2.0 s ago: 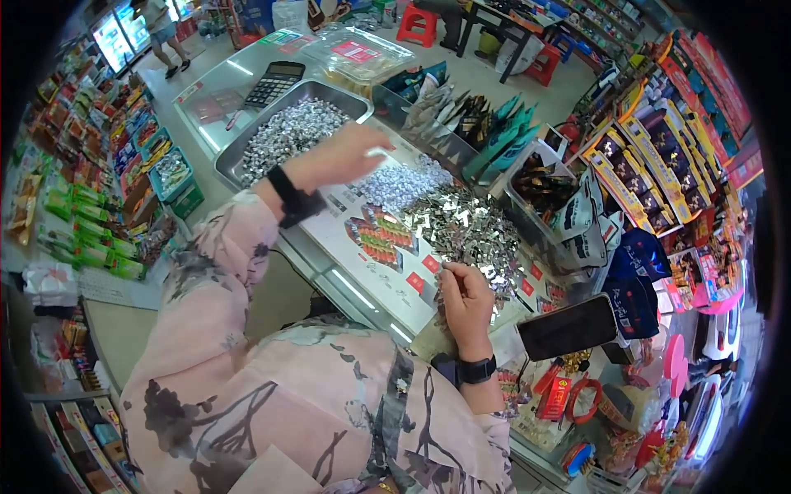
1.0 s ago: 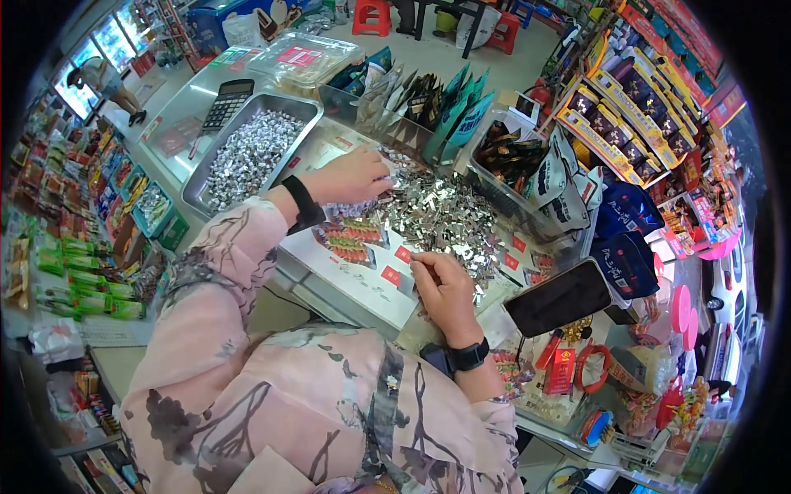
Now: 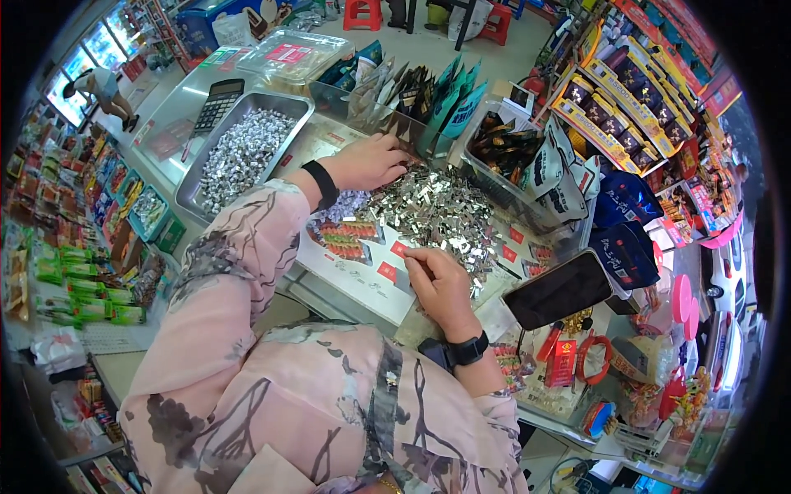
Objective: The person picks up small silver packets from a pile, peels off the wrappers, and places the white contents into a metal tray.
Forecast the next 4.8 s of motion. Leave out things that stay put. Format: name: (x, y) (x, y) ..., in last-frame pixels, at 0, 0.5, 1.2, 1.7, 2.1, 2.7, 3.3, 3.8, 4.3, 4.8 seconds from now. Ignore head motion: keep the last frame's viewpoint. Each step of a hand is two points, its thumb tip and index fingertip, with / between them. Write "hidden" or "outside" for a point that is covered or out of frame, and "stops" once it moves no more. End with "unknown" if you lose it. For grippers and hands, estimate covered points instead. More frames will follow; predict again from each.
left hand: (402, 170)/(403, 162) (399, 175)/(400, 164) (395, 169)/(391, 162) (372, 184)/(381, 178) (362, 207)/(373, 202) (358, 163)/(368, 157) (359, 167)/(366, 161) (365, 217)/(379, 205) (347, 170)/(354, 158) (370, 184)/(378, 173)

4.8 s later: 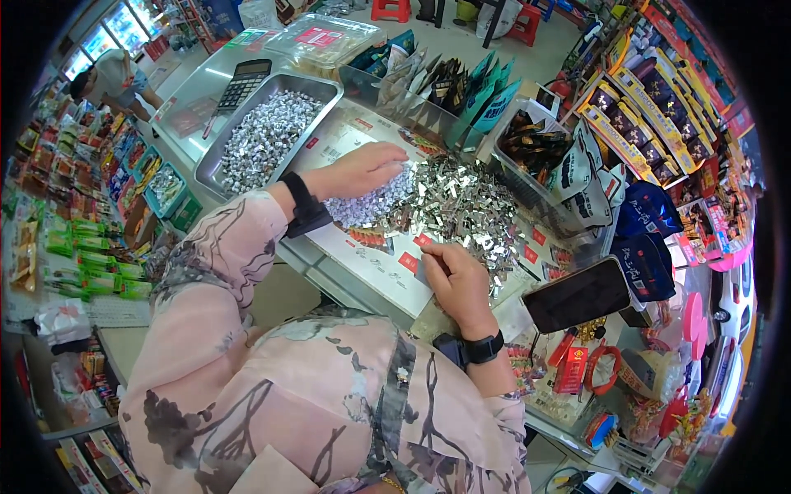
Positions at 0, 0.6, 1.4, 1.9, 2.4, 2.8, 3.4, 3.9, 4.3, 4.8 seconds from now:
small silver piece: hidden (415, 176) (412, 185) (363, 137) hidden hidden hidden hidden hidden hidden
small silver piece: (420, 250) (420, 250) (418, 251) (419, 250) (420, 250) (420, 250) (419, 251) (414, 257) (391, 261) hidden
left hand: (395, 173)/(403, 162) (408, 174)/(413, 171) (405, 186)/(408, 178) (356, 136)/(365, 132) (384, 161)/(388, 157) (411, 153)/(415, 148) (407, 156)/(407, 151) (406, 270)/(407, 266) (386, 263)/(389, 262) (328, 225)/(330, 215)

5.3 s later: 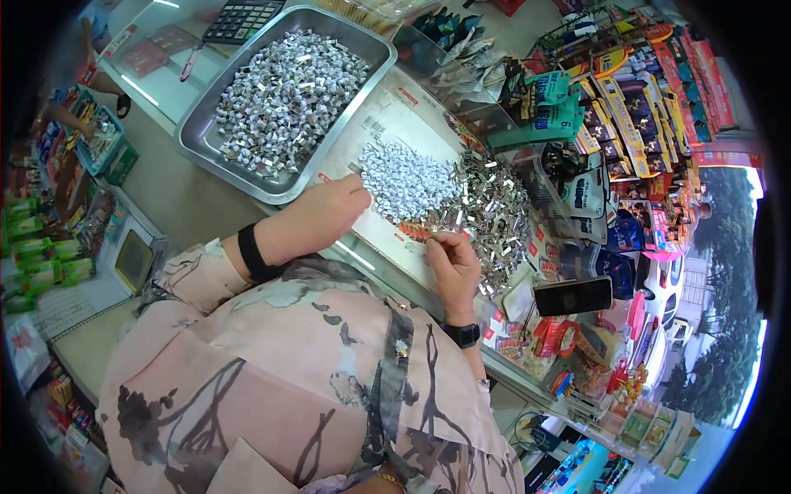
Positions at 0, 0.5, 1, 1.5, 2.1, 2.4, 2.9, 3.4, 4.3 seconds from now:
small silver piece: (428, 238) (436, 235) (427, 219) (433, 210) (434, 223) (437, 240) hidden hidden hidden
small silver piece: hidden hidden hidden hidden hidden hidden hidden (436, 226) (452, 226)
small white piece: (368, 195) (392, 218) (426, 214) (430, 205) hidden hidden hidden hidden hidden
left hand: (358, 213)/(360, 209) (391, 215)/(391, 216) (425, 206)/(429, 210) (426, 201)/(430, 206) (434, 234)/(430, 222) (437, 259)/(435, 241) (389, 200)/(393, 202) (380, 211)/(373, 199) (386, 210)/(383, 201)
right hand: (432, 246)/(436, 238) (443, 240)/(444, 232) (432, 235)/(432, 230) (442, 221)/(439, 217) (433, 244)/(434, 230) (432, 253)/(430, 244) (443, 245)/(443, 233) (441, 236)/(449, 228) (456, 236)/(459, 231)

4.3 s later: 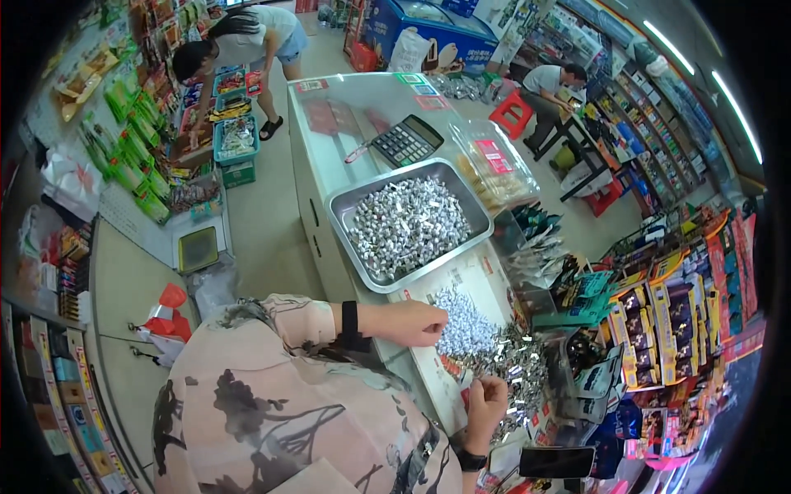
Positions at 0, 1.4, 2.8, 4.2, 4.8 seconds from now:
small silver piece: hidden hidden hidden (463, 372) (457, 357)
small white piece: (444, 329) (476, 360) hidden hidden hidden
left hand: (436, 339)/(436, 332) (475, 357)/(477, 359) (480, 362)/(477, 362) (429, 339)/(428, 332) (430, 321)/(429, 320)
right hand: (477, 384)/(480, 381) (475, 378)/(477, 374) (472, 370)/(473, 368) (462, 379)/(471, 374) (456, 364)/(460, 364)

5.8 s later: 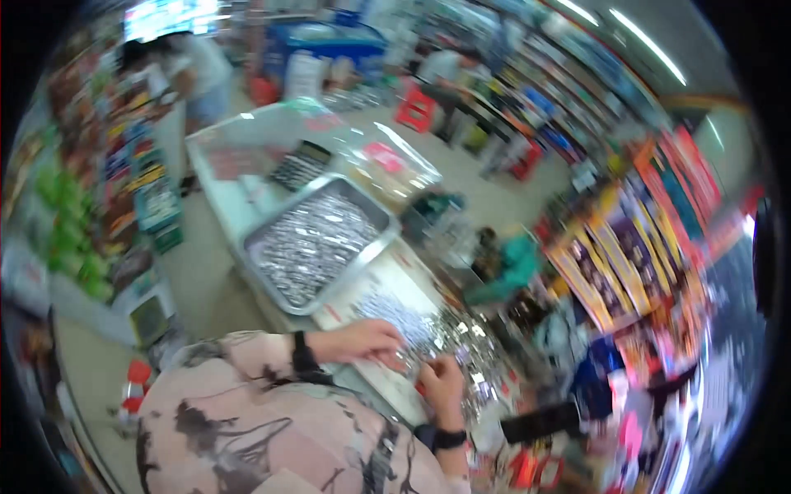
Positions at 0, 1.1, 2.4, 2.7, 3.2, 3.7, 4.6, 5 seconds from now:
left hand: (394, 343)/(399, 346) (433, 349)/(436, 356) (415, 339)/(418, 343) (419, 343)/(419, 348) (430, 348)/(430, 353) (426, 349)/(425, 352) (382, 316)/(384, 323) (380, 357)/(380, 349)
right hand: (424, 366)/(426, 367) (435, 355)/(435, 351) (420, 389)/(426, 386) (428, 379)/(429, 379) (435, 363)/(435, 361) (427, 360)/(429, 357) (431, 367)/(433, 359) (417, 366)/(422, 357)

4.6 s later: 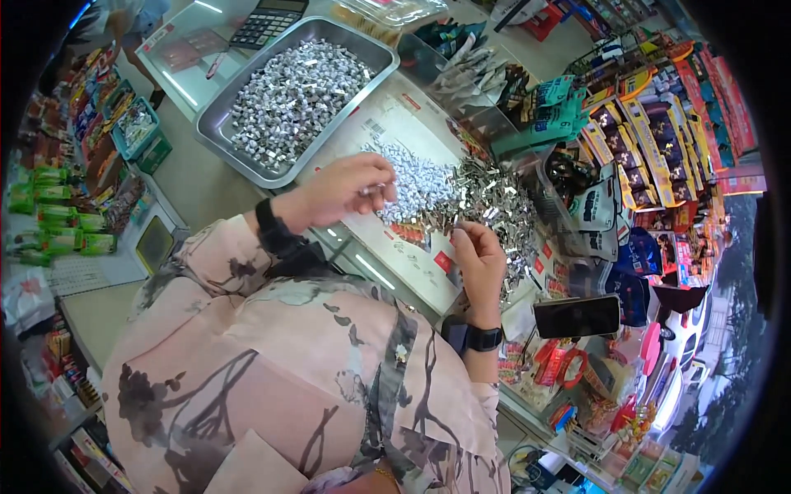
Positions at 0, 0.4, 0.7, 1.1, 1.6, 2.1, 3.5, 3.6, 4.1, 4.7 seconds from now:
small silver piece: hidden (430, 227) (428, 228) (426, 225) (415, 219) (407, 213) (446, 227) (450, 230) (454, 212) (435, 201)
small white piece: hidden (393, 217) (410, 211) (412, 215) (396, 215) (395, 211) (448, 218) (453, 217) (452, 204) (434, 195)
left hand: (391, 175)/(394, 183) (391, 228)/(391, 217) (394, 233)/(398, 217) (394, 234)/(395, 222) (389, 224)/(385, 219) (393, 204)/(394, 202) (445, 214)/(444, 219) (451, 215)/(451, 221) (451, 203)/(453, 209) (429, 193)/(432, 197)
right hand: (455, 237)/(457, 227) (437, 236)/(443, 226) (432, 240)/(440, 229) (431, 234)/(439, 226) (420, 234)/(427, 228) (412, 227)/(419, 229) (452, 238)/(449, 234) (455, 239)/(452, 233) (467, 226)/(464, 220) (442, 212)/(441, 208)

